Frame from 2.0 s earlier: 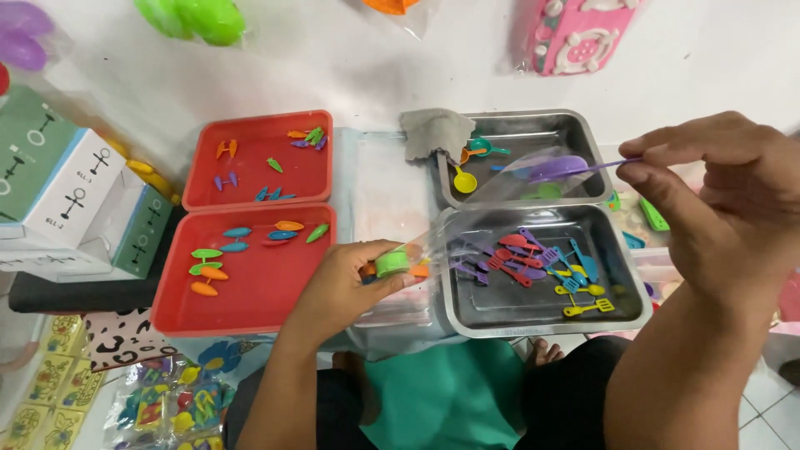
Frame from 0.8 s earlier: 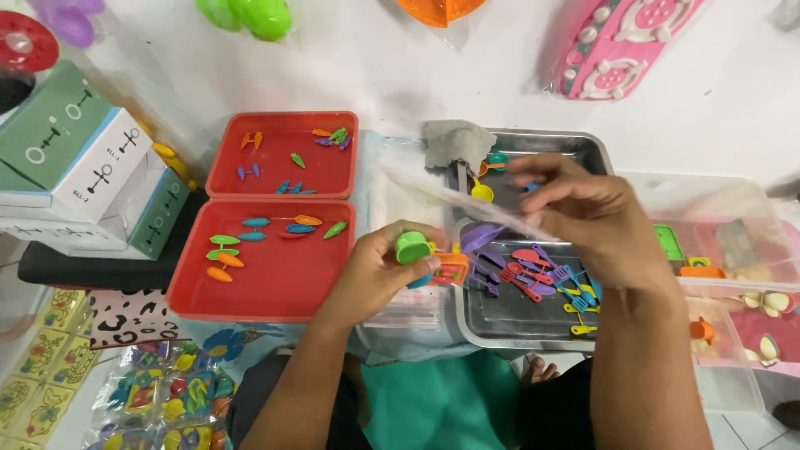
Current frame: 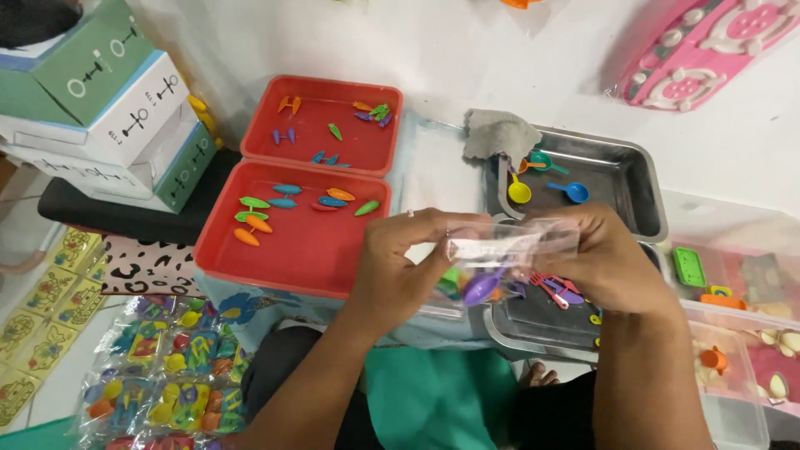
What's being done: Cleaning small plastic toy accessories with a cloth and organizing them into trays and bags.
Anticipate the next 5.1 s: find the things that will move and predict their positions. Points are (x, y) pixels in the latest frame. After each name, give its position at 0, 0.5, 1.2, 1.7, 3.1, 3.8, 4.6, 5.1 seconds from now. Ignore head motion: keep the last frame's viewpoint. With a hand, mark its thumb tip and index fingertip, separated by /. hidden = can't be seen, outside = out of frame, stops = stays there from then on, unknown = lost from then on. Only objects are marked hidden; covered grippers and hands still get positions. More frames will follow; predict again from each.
clear zip bag of toy kitchen pieces: (481, 265) (451, 256) (462, 256) (440, 243) (446, 283) (457, 283) (449, 279) (444, 246)
purple toy frying pan: (484, 285) (486, 267) (470, 320) (464, 329) (540, 216) (528, 226) (469, 298) (451, 265)
left hand: (459, 248)/(478, 224) (443, 232)/(457, 225) (441, 221)/(450, 218) (417, 186)/(426, 181) (462, 246)/(470, 230) (474, 252)/(477, 237) (465, 235)/(470, 221) (447, 224)/(428, 154)
right hand: (534, 270)/(518, 245) (527, 251)/(527, 240) (491, 290)/(486, 286) (484, 303)/(478, 294) (590, 212)/(608, 203) (554, 221)/(568, 206) (511, 234)/(534, 177) (460, 284)/(453, 272)

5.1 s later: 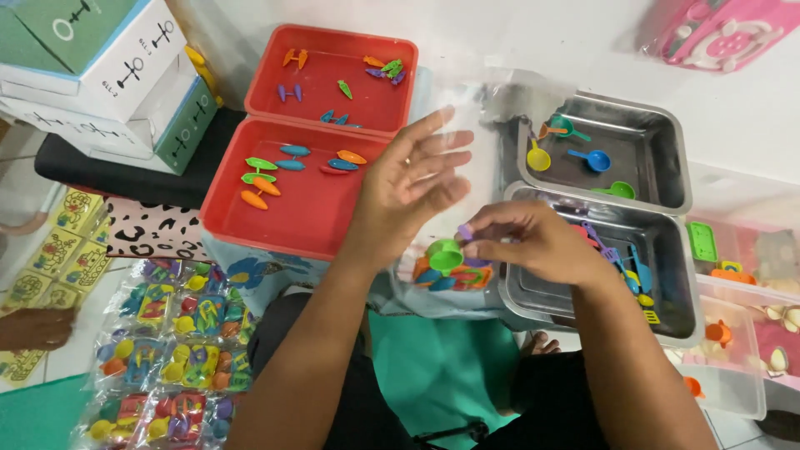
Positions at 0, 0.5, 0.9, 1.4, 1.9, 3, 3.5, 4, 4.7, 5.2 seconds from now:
clear zip bag of toy kitchen pieces: (460, 212) (510, 190) (488, 187) (475, 203) (490, 208) (500, 196) (536, 218) (522, 181) (515, 169) (489, 189)
purple toy frying pan: (466, 233) (515, 220) (495, 219) (491, 235) (496, 236) (515, 206) (553, 224) (540, 182) (528, 160) (505, 174)
left hand: (468, 187)/(448, 110) (496, 234)/(493, 200) (465, 176)/(483, 165) (461, 178)/(464, 196) (470, 184)/(474, 201) (465, 167)/(460, 161) (504, 217)/(458, 145) (521, 229)/(523, 202) (518, 218)/(501, 192) (389, 173)/(487, 168)
right hand: (473, 253)/(466, 241) (520, 201)/(524, 180) (543, 182)/(538, 172) (543, 170)/(534, 175) (580, 134)/(528, 182) (551, 173)/(560, 164) (591, 172)/(606, 159) (744, 137)/(646, 122) (541, 212)/(539, 190) (529, 215)/(531, 156)

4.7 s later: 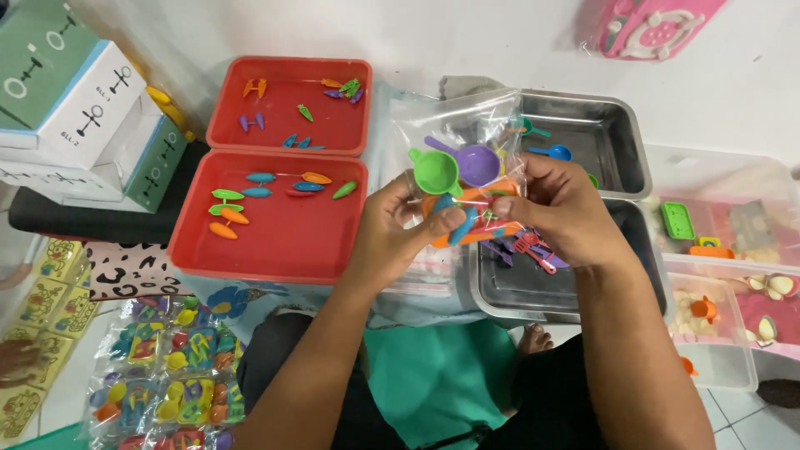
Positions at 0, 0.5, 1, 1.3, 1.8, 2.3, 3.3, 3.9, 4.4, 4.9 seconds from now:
clear zip bag of toy kitchen pieces: (462, 172) (441, 194) (417, 212) (418, 217) (426, 217) (428, 215) (388, 143) outside outside outside
purple toy frying pan: (474, 162) (453, 178) (429, 189) (434, 188) (441, 187) (447, 187) (390, 139) outside hidden hidden
left hand: (467, 220)/(450, 196) (339, 189)/(436, 174) (348, 193)/(433, 157) (384, 190)/(444, 151) (417, 205)/(467, 172) (422, 197)/(443, 202) (381, 201)/(373, 163) outside outside outside
right hand: (494, 211)/(491, 190) (480, 216)/(479, 158) (398, 282)/(419, 158) (383, 266)/(401, 170) (394, 273)/(404, 172) (475, 249)/(453, 130) (484, 192)/(473, 177) (324, 362)/(311, 344) (309, 337)/(301, 322) (346, 309)/(336, 292)

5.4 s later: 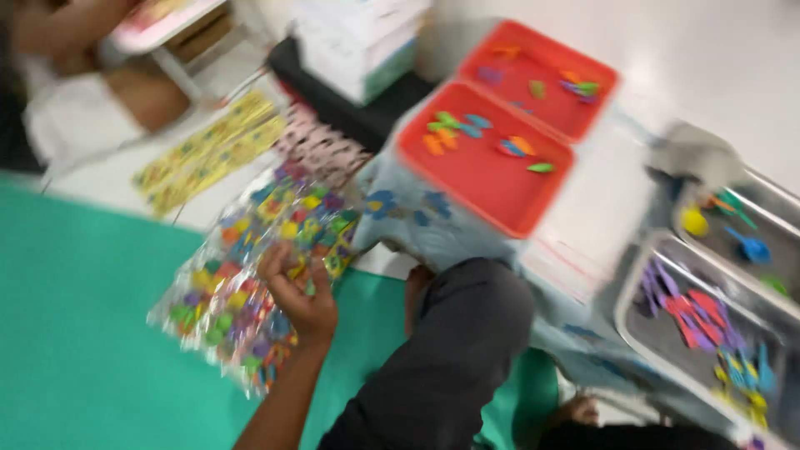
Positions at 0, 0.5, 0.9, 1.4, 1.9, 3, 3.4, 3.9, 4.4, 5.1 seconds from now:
green toy stove: (789, 336) (789, 336) (789, 336) (785, 309) outside (594, 177) (605, 192) (643, 170) (638, 178) (658, 171)
grey and purple cloth: (694, 157) (694, 157) (694, 157) (694, 157) (694, 157) (699, 108) (636, 156) (671, 163) (664, 167) (678, 175)
left hand: (323, 261)/(289, 245) (705, 230)/(739, 173) (731, 219)/(747, 195) unknown

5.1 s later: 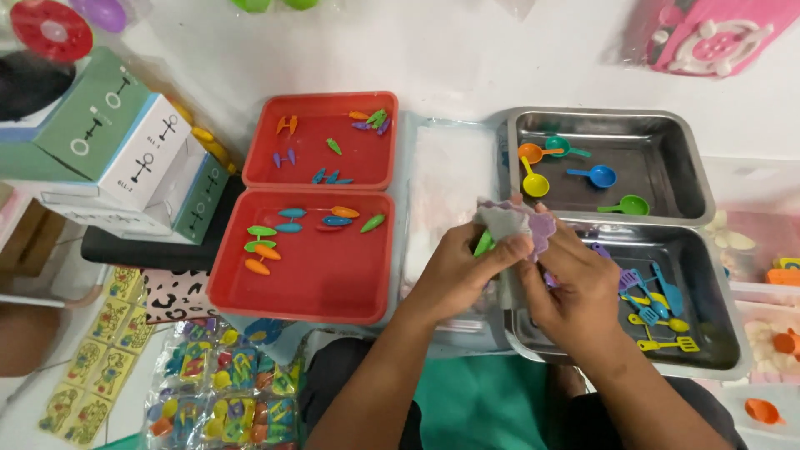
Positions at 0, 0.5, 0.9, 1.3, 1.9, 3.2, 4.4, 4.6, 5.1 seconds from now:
green toy stove: (485, 245) (444, 242) (420, 228) (445, 245) (484, 271) (453, 232) (481, 252) (473, 228) (448, 227)
grey and purple cloth: (515, 228) (496, 251) (467, 264) (513, 224) (509, 213) (477, 253) (505, 228) (494, 248) (502, 223)
left hand: (534, 239)/(522, 246) (395, 190)/(441, 158) (360, 215)/(416, 197) (449, 215)/(505, 188) (460, 206)/(490, 188) (416, 206)/(466, 168) (451, 215)/(495, 188) (440, 209)/(493, 187) (463, 206)/(490, 191)
right hand: (521, 249)/(514, 241) (493, 267)/(476, 263) (458, 302)/(440, 274) (498, 258)/(480, 241) (502, 252)/(486, 255) (477, 279)/(455, 271) (494, 254)/(487, 253) (476, 267)/(470, 270) (486, 254)/(476, 252)

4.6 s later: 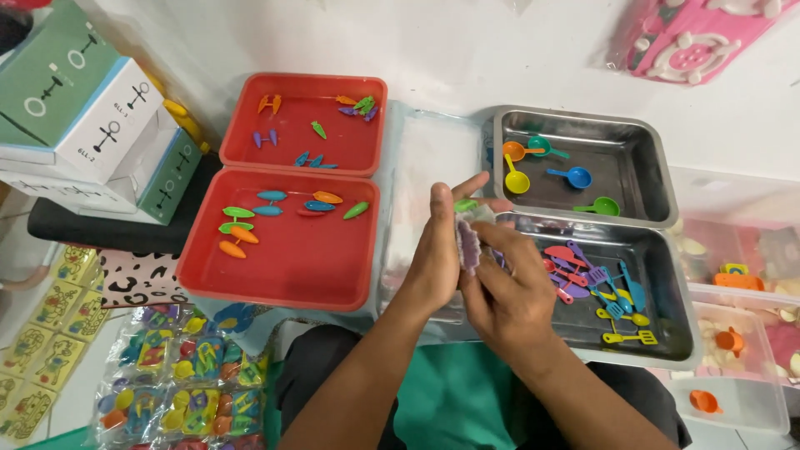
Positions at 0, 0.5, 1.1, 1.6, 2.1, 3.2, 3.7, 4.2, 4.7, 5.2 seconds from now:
green toy stove: (465, 212) (440, 211) (413, 209) (440, 249) (458, 261) (499, 230) (493, 235) (484, 224) (471, 206) (446, 206)
grey and purple cloth: (475, 240) (486, 217) (444, 255) (456, 233) (482, 249) (523, 246) (518, 241) (519, 238) (483, 275) (499, 266)
left hand: (436, 190)/(485, 174) (459, 188)/(482, 178) (362, 162)/(404, 146) (404, 175)/(478, 167) (445, 190)/(492, 236) (500, 219)/(491, 263) (493, 188)/(520, 233) (476, 198)/(504, 180) (441, 186)/(481, 160) (396, 184)/(447, 147)
right hand: (468, 250)/(461, 253) (477, 239)/(467, 236) (459, 277)/(432, 269) (474, 260)/(457, 230) (477, 248)/(461, 212) (520, 230)/(507, 204) (513, 240)/(499, 204) (517, 230)/(505, 201) (474, 256)/(461, 234) (478, 262)/(477, 237)

